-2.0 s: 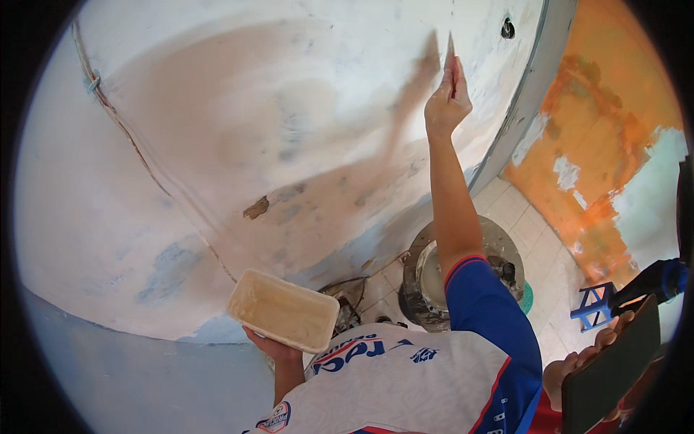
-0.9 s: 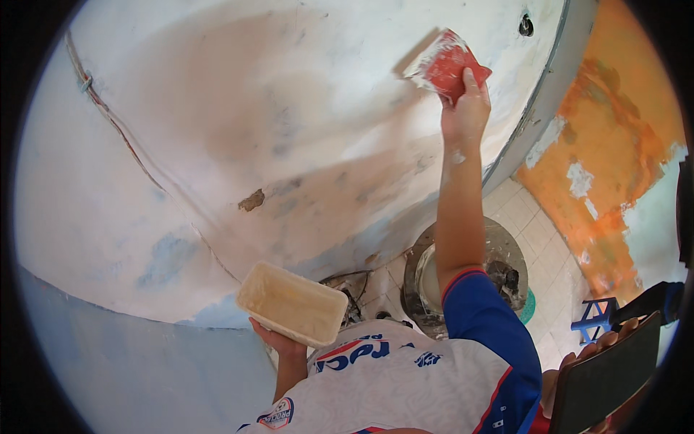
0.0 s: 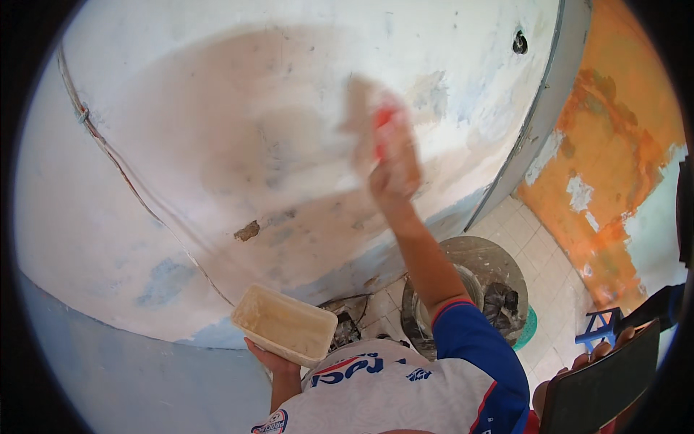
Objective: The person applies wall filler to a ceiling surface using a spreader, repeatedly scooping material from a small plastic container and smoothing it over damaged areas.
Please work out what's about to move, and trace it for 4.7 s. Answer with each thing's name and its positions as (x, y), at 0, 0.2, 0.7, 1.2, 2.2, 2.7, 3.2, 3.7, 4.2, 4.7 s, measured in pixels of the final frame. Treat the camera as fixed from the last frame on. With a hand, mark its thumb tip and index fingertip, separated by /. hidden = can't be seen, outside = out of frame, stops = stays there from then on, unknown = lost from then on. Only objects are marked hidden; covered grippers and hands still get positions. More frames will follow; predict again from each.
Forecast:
red plastic spreader: (386, 122) (433, 82) (434, 76) (448, 75) (454, 77) (447, 81) (403, 111) (367, 126) (342, 148) (393, 90)
right hand: (391, 138)/(389, 117) (423, 106)/(427, 85) (430, 103)/(432, 83) (439, 91)/(445, 72) (444, 97)/(443, 81) (443, 104)/(445, 86) (412, 128)/(410, 109) (394, 139)/(388, 120) (366, 157)/(359, 143) (400, 102)/(401, 87)

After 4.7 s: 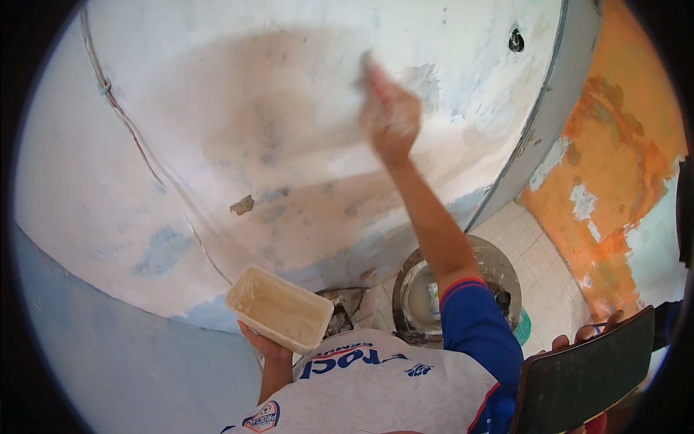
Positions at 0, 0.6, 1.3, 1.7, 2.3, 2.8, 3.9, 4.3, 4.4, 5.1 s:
red plastic spreader: (376, 78) (410, 65) (337, 113) (443, 61) (432, 61) (439, 61) (448, 59) (387, 90) (441, 57) (377, 76)
rectangular plastic filler container: (279, 309) (280, 309) (277, 301) (276, 300) (277, 299) (277, 301) (271, 301) (270, 301) (270, 303) (258, 308)
left hand: (239, 320)/(256, 295) (241, 318)/(257, 294) (238, 310)/(255, 285) (238, 311)/(255, 288) (240, 307)/(256, 282) (239, 312)/(255, 287) (234, 309)/(250, 286) (233, 308)/(249, 286) (233, 308)/(249, 286) (223, 307)/(241, 289)
right hand: (383, 90)/(382, 75) (415, 82)/(417, 65) (356, 119)/(347, 106) (440, 75)/(446, 64) (428, 81)/(432, 66) (428, 81)/(434, 63) (433, 79)/(434, 65) (398, 110)/(393, 96) (428, 81)/(433, 67) (374, 100)/(373, 77)

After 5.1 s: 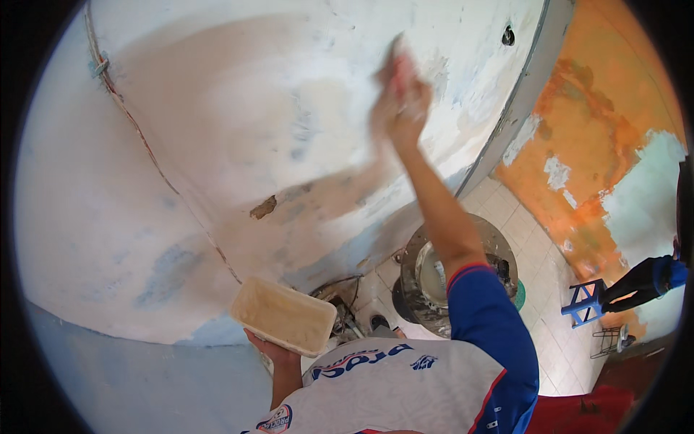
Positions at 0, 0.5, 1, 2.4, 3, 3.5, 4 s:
red plastic spreader: (402, 67) (412, 66) (423, 63) (429, 66) (374, 106) (368, 118) (400, 85)
rectangular plastic filler container: (283, 316) (273, 314) (286, 286) (297, 280) stops
left hand: (246, 323)/(259, 300) (240, 319)/(253, 294) (253, 293)/(266, 269) (265, 289)/(279, 263) (270, 285)/(285, 263) (265, 291)/(279, 266) (265, 295)/(277, 265)
right hand: (397, 90)/(400, 68) (399, 86)/(406, 67) (412, 79)/(417, 70) (418, 92)/(426, 71) (373, 131)/(376, 107) (374, 129)/(369, 118) (390, 109)/(398, 86)

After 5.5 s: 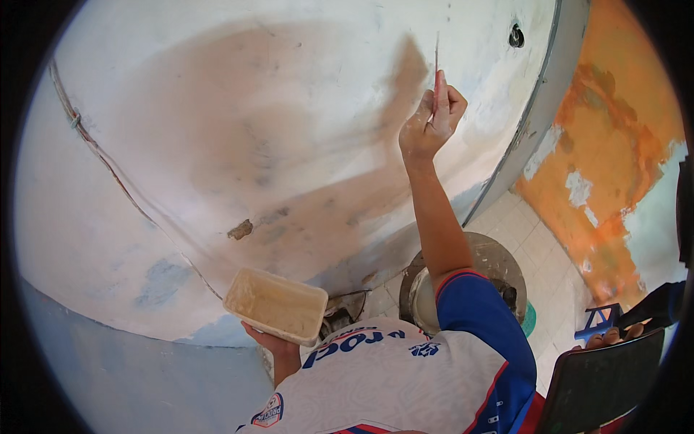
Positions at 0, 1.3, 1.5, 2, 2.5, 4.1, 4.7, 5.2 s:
red plastic spreader: (437, 67) (360, 132) (455, 73) (450, 72) (449, 73) (366, 122) (340, 156) (350, 154)
right hand: (426, 98)/(436, 76) (376, 146)/(368, 132) (437, 98)/(448, 79) (432, 99)/(440, 80) (433, 100)/(441, 80) (369, 139)/(367, 117) (365, 167)/(361, 151) (372, 167)/(364, 148)

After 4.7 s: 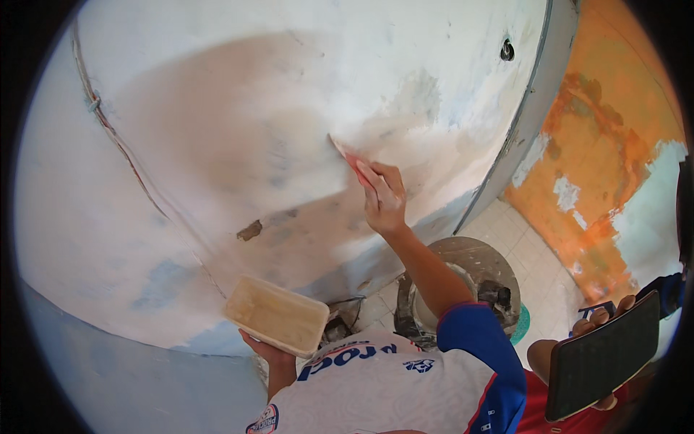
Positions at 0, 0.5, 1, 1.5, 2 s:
red plastic spreader: (351, 159) (360, 159) (424, 116) (415, 121) (410, 125)
rectangular plastic filler container: (276, 316) (275, 318) (284, 308) (294, 303) (292, 305)
left hand: (241, 325)/(255, 304) (238, 322)/(254, 301) (249, 310)/(263, 291) (258, 311)/(274, 288) (258, 309)/(273, 288)
right hand: (375, 171)/(371, 156) (380, 171)/(374, 153) (423, 134)/(423, 119) (417, 146)/(417, 128) (412, 149)/(414, 129)

